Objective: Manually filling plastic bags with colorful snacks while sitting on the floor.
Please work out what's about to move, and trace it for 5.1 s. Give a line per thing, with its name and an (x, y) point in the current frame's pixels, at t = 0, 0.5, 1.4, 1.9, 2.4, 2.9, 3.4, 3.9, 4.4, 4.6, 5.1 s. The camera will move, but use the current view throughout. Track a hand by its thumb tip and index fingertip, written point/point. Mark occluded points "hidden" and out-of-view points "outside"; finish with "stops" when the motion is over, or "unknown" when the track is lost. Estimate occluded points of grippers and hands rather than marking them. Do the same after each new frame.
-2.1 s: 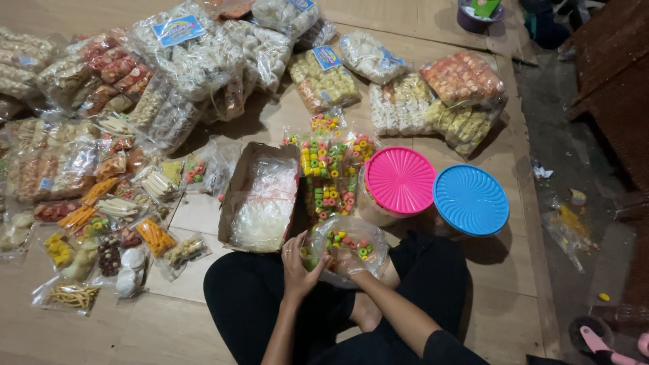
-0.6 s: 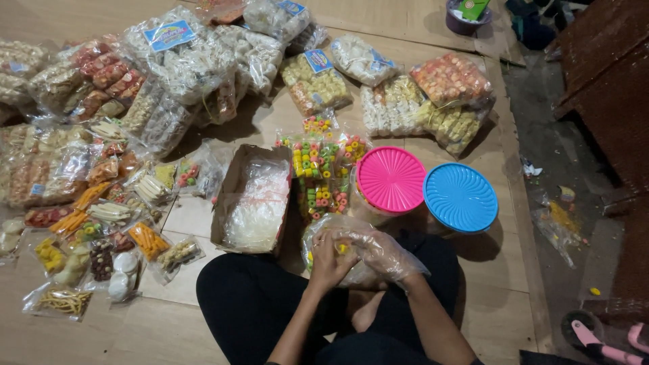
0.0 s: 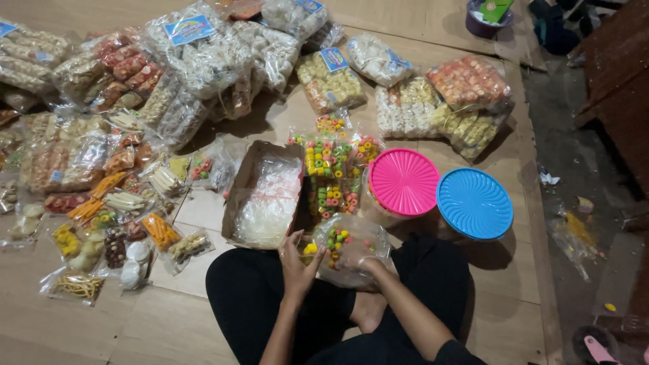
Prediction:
small clear plastic bag for ring snacks: (309, 250) (310, 252) (315, 249) (333, 249) (343, 247) (344, 247) (341, 259) (341, 265) (344, 270) (343, 265) (344, 254)
handful of colorful ring snacks: hidden hidden (347, 246) (368, 232) (364, 241) (350, 242) hidden hidden hidden hidden hidden
left hand: (327, 251)/(303, 231) (324, 251)/(304, 234) (332, 251)/(307, 231) (361, 253)/(341, 228) (362, 254)/(346, 229) (360, 255)/(342, 226) (353, 271)/(341, 231) (348, 273)/(350, 251) (349, 274)/(350, 251) (347, 271)/(347, 245) (340, 244)/(340, 234)
right hand: (337, 264)/(341, 256) (332, 265)/(332, 264) (340, 261)/(337, 256) (352, 240)/(355, 230) (356, 253)/(356, 237) (353, 252)/(353, 235) (362, 250)/(360, 249) (361, 250)/(362, 246) (360, 252)/(361, 251) (358, 244)/(358, 244) (357, 235)/(358, 231)

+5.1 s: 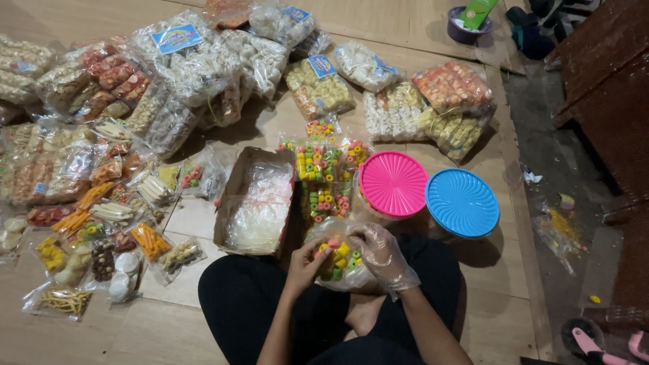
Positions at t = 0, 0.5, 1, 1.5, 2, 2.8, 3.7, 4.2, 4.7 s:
small clear plastic bag for ring snacks: (336, 258) (336, 255) (336, 260) (339, 267) (342, 274) (334, 257) (330, 232) (314, 167) (312, 159)
left hand: (331, 248)/(331, 238) (325, 244)/(324, 242) (329, 247)/(326, 241) (328, 246)/(327, 244) (331, 248)/(332, 247) (323, 245)/(322, 245) (313, 228)/(314, 228) (316, 232)/(307, 216) (310, 226)/(308, 215)
right hand: (348, 239)/(349, 234) (344, 241)/(344, 234) (340, 246)/(343, 241) (342, 245)/(345, 243) (339, 248)/(343, 245) (345, 244)/(353, 244) (344, 227)/(345, 221) (330, 164)/(340, 143) (317, 187)/(303, 172)

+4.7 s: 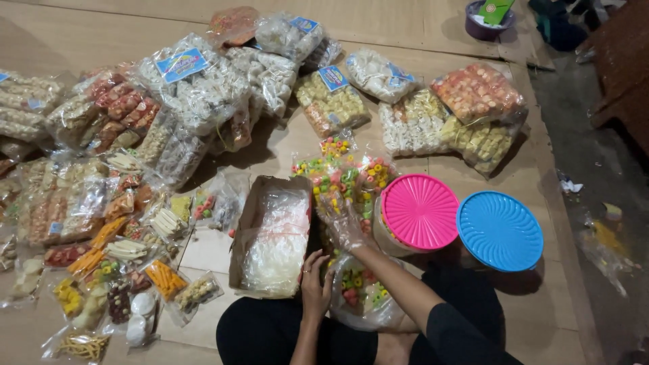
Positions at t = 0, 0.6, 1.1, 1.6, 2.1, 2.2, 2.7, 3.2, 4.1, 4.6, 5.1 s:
small clear plastic bag for ring snacks: (329, 190) (331, 171) (335, 181) (339, 184) stops
small clear plastic bag for ring snacks: hidden hidden hidden hidden hidden hidden (282, 244) (309, 257) (359, 296) stops
left hand: (331, 270)/(328, 256) (331, 262)/(331, 253) (331, 264)/(332, 256) (308, 256)/(295, 247) (274, 252)/(264, 236) (273, 248)/(267, 234) (285, 252)/(277, 251) (292, 260)/(296, 257) (373, 319)/(357, 274) (372, 322)/(355, 278) (374, 323)/(356, 280)
right hand: (335, 217)/(319, 202) (335, 195)/(337, 173) (342, 213)/(348, 185) (356, 272)/(353, 265) (363, 290)/(356, 287) (365, 290)/(360, 284) (369, 296)/(362, 286) (370, 289)/(366, 278) (360, 289)/(361, 284) stops

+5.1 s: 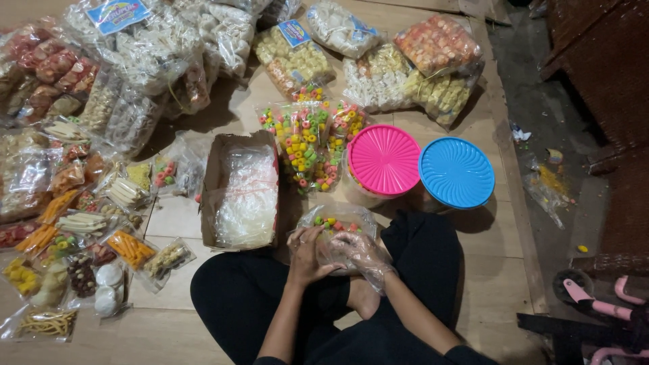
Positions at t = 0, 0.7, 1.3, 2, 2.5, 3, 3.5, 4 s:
small clear plastic bag for ring snacks: (330, 248) (328, 247) (326, 247) (323, 235) (325, 234) (325, 234) (325, 236) (324, 240)
left hand: (344, 266)/(324, 228) (336, 258)/(323, 225) (335, 258)/(322, 228) (336, 254)/(311, 217) (306, 231)/(303, 223) (303, 231)/(302, 215) (341, 250)/(326, 219) (341, 262)/(334, 224)
right hand: (327, 240)/(330, 237) (323, 251)/(325, 244) (334, 242)/(336, 238) (337, 241)/(339, 221) (347, 251)/(349, 225) (346, 253)/(345, 229) (342, 245)/(341, 225) (334, 246)/(331, 235)

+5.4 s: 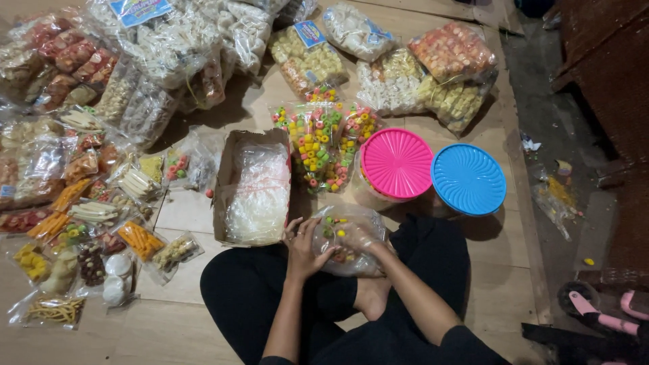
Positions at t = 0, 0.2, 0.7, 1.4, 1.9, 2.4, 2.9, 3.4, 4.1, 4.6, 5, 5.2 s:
small clear plastic bag for ring snacks: (317, 236) (324, 234) (342, 232) (337, 232) (317, 236) (318, 237) (318, 237) (325, 237) (335, 235) (313, 241) stops
handful of colorful ring snacks: (342, 233) (354, 216) (367, 211) hidden hidden hidden hidden hidden hidden hidden hidden hidden
handful of colorful ring snacks: hidden hidden hidden hidden hidden hidden hidden (351, 217) (338, 224) hidden hidden hidden
left hand: (337, 248)/(321, 220) (344, 247)/(327, 219) (366, 245)/(344, 214) (359, 239)/(336, 211) (332, 246)/(316, 218) (335, 249)/(321, 222) (332, 249)/(319, 221) (338, 247)/(324, 217) (350, 246)/(329, 213) (327, 249)/(309, 219) (330, 253)/(315, 225) (331, 252)/(315, 224)
right hand: (335, 246)/(333, 236) (346, 222)/(345, 216) (380, 195)/(369, 203) (378, 197)/(370, 204) (342, 243)/(346, 235) (334, 249)/(340, 245) (338, 235)/(340, 233) (343, 224)/(343, 214) (347, 217)/(339, 212) (340, 237)/(341, 229) (337, 247)/(340, 243) (336, 249)/(339, 246)

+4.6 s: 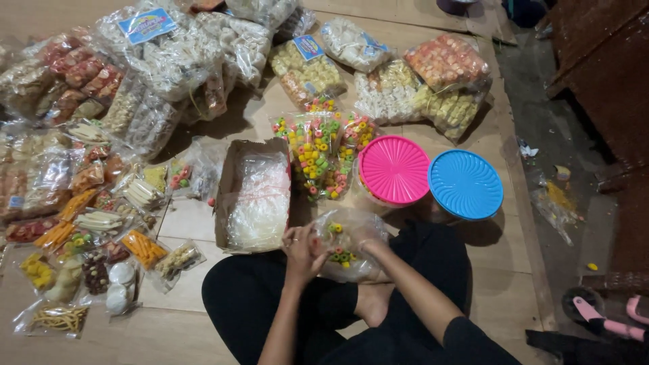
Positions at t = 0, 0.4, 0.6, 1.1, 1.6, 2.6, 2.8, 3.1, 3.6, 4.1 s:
small clear plastic bag for ring snacks: (317, 244) (321, 245) (321, 244) (322, 245) (320, 244) (331, 240) (340, 240) (350, 240) (351, 240) (315, 245)
handful of colorful ring snacks: hidden hidden hidden hidden hidden (366, 227) (371, 221) (366, 223) (355, 238) hidden
left hand: (331, 252)/(313, 223) (334, 257)/(319, 229) (335, 256)/(319, 228) (334, 257)/(318, 229) (335, 256)/(317, 229) (346, 251)/(329, 224) (360, 250)/(341, 221) (370, 248)/(349, 218) (370, 248)/(347, 216) (333, 248)/(311, 219)
right hand: (343, 242)/(344, 234) (341, 253)/(344, 249) (340, 255)/(342, 252) (327, 262)/(336, 256) (325, 261)/(331, 254) (354, 238)/(356, 226) (353, 231)/(357, 216) (351, 231)/(352, 217) (354, 222)/(355, 217) (342, 251)/(342, 247)

